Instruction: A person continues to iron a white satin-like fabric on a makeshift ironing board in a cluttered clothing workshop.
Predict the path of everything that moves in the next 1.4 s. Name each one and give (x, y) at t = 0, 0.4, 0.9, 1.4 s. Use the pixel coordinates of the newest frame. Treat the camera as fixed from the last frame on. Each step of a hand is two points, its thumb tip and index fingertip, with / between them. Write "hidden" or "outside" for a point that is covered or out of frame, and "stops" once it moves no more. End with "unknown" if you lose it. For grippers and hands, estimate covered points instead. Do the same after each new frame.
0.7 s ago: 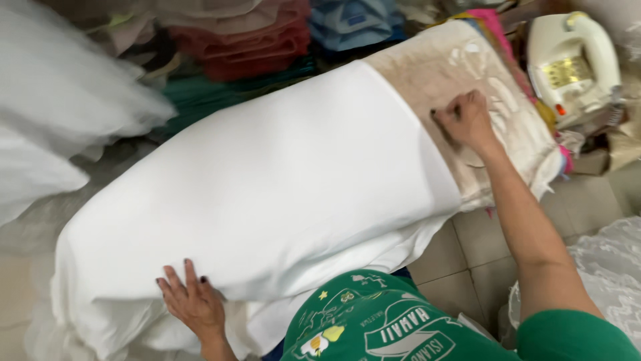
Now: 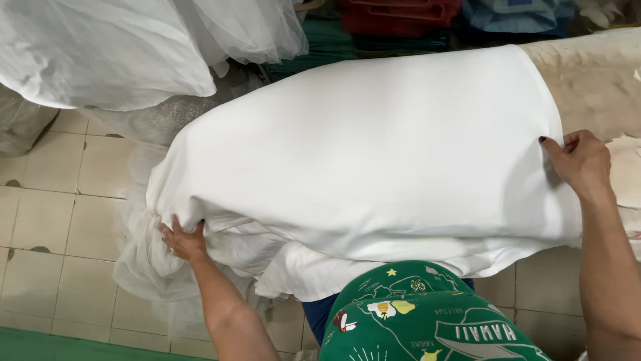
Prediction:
white satin fabric: (361, 165) (366, 159) (382, 153) (381, 155)
left hand: (202, 224)/(171, 217) (144, 245)/(136, 245) (149, 159)/(138, 164) (247, 165)/(221, 144)
right hand: (546, 145)/(564, 151) (550, 103)/(549, 111) (575, 18)/(575, 29) (535, 131)/(562, 117)

